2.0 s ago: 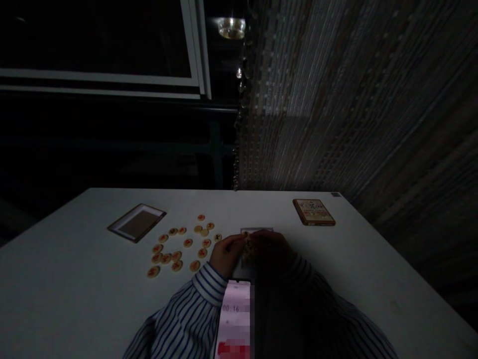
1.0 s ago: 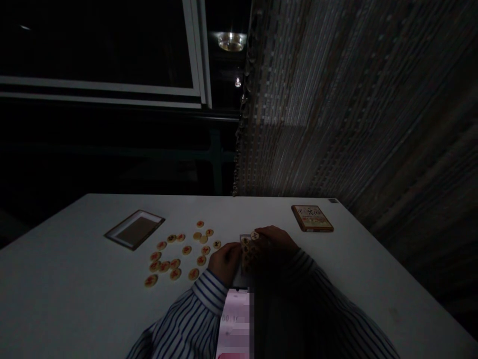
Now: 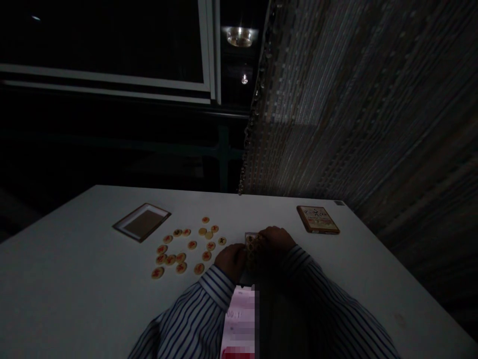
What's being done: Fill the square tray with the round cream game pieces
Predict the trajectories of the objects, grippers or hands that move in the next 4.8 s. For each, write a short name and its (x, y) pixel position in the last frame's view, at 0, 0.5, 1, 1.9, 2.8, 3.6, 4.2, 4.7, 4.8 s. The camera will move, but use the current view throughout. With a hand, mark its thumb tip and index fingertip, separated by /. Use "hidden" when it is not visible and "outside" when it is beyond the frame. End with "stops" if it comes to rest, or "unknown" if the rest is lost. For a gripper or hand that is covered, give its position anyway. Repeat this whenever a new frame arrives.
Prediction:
round cream game piece: (222, 240) (222, 240) (222, 240) (222, 240) (222, 240) (222, 240) (222, 241) (226, 236) (228, 233)
left hand: (245, 252)/(247, 248) (244, 252)/(247, 250) (244, 253)/(247, 250) (244, 253)/(247, 250) (239, 250)/(243, 246) (218, 246)/(218, 239) (223, 244)/(221, 239) (227, 238)/(225, 235) (228, 236)/(228, 231)
right hand: (261, 240)/(261, 238) (261, 240)/(262, 240) (262, 240)/(263, 240) (260, 241)/(262, 242) (264, 238)/(265, 240) (248, 236)/(250, 237) (240, 241)/(241, 239) (244, 238)/(241, 233) (247, 237)/(243, 231)

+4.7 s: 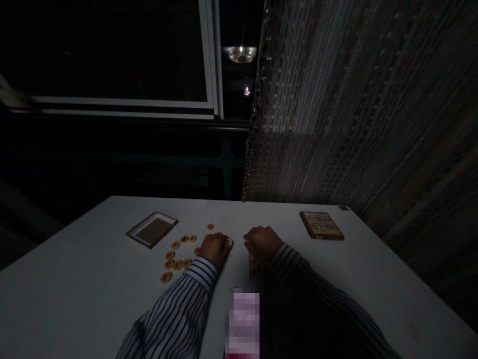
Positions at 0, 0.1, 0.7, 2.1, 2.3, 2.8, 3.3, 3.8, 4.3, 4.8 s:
round cream game piece: (230, 242) (231, 239) (251, 226) (261, 221) stops
left hand: (230, 244)/(229, 241) (232, 242)/(232, 238) (251, 231)/(251, 223) (259, 223)/(261, 219) (259, 223)/(261, 219) (260, 221)/(263, 222) (258, 221)/(259, 221) stops
right hand: (247, 244)/(244, 239) (249, 242)/(246, 237) (259, 227)/(255, 223) (266, 223)/(263, 220) (266, 223)/(263, 220) (266, 224)/(260, 222) (267, 223)/(262, 219) stops

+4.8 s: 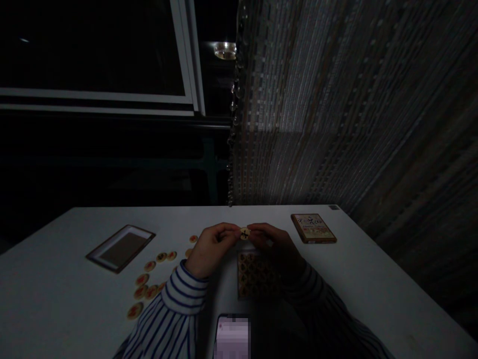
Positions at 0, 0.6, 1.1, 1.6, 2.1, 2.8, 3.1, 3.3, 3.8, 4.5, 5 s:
right hand: (252, 238)/(248, 229) (253, 240)/(247, 231) (254, 242)/(246, 233) (252, 242)/(245, 234) (254, 241)/(248, 235) (254, 240)/(249, 233) (254, 240)/(250, 232) (254, 239)/(250, 234) (253, 240)/(247, 236) (253, 238)/(248, 236) (248, 248)/(245, 232)

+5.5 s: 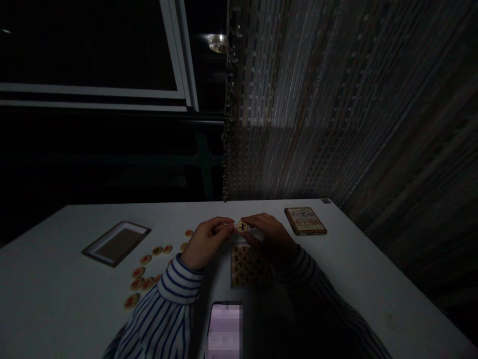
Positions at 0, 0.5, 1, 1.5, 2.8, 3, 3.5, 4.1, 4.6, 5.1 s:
round cream game piece: (242, 226) (246, 227) (247, 229) (253, 235) hidden hidden hidden hidden hidden hidden
left hand: (234, 226)/(237, 224) (228, 239)/(229, 236) (230, 257)/(233, 249) (232, 263)/(236, 252) stops
right hand: (245, 235)/(242, 221) (247, 234)/(244, 221) (249, 236)/(245, 224) (255, 239)/(251, 231) (255, 247)/(255, 246) (255, 247)/(256, 247) stops

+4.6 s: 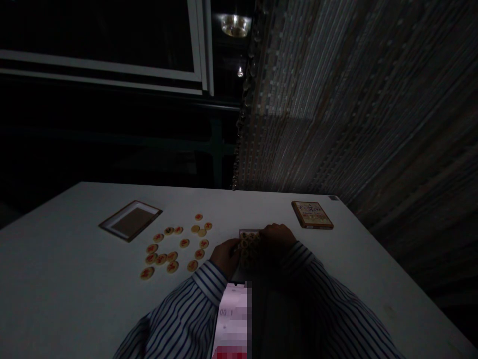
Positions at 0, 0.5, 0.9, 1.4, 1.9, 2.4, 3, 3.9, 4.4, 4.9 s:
left hand: (239, 249)/(245, 241) (240, 249)/(245, 241) (239, 249)/(244, 241) (239, 250)/(244, 241) (239, 256)/(241, 244) (241, 258)/(243, 247) (238, 258)/(240, 247) (233, 257)/(233, 249) (233, 257)/(232, 249) (217, 250)/(216, 240)
right hand: (263, 237)/(265, 238) (263, 238)/(263, 238) (264, 237)/(263, 237) (264, 237)/(264, 237) (280, 248)/(275, 239) (277, 251)/(270, 244) (274, 250)/(266, 245) (272, 249)/(267, 242) unknown

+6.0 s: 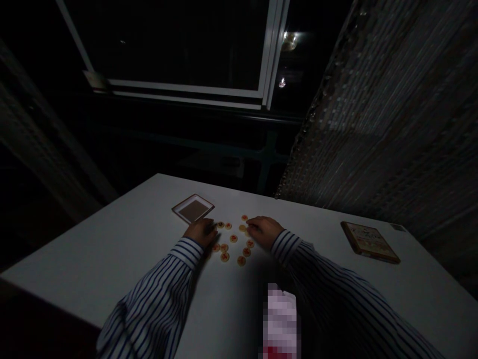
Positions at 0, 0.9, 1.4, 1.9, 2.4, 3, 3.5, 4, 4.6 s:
round cream game piece: (220, 224) (220, 225) (221, 219) (231, 216) (252, 222) (273, 234) (285, 244) (294, 251) (299, 258)
left hand: (216, 230)/(214, 222) (222, 227)/(221, 225) (223, 220)/(223, 217) (231, 219)/(231, 212) (253, 226)/(253, 218) (275, 240)/(275, 229) (286, 250)/(286, 238) (294, 256)/(295, 244) (302, 262)/(302, 252)
right hand: (249, 229)/(245, 224) (239, 225)/(237, 220) (243, 223)/(240, 218) (256, 219)/(252, 213) (280, 226)/(273, 218) (302, 239)/(295, 230) (310, 251)/(303, 243) (309, 263)/(301, 254) (306, 263)/(298, 257)

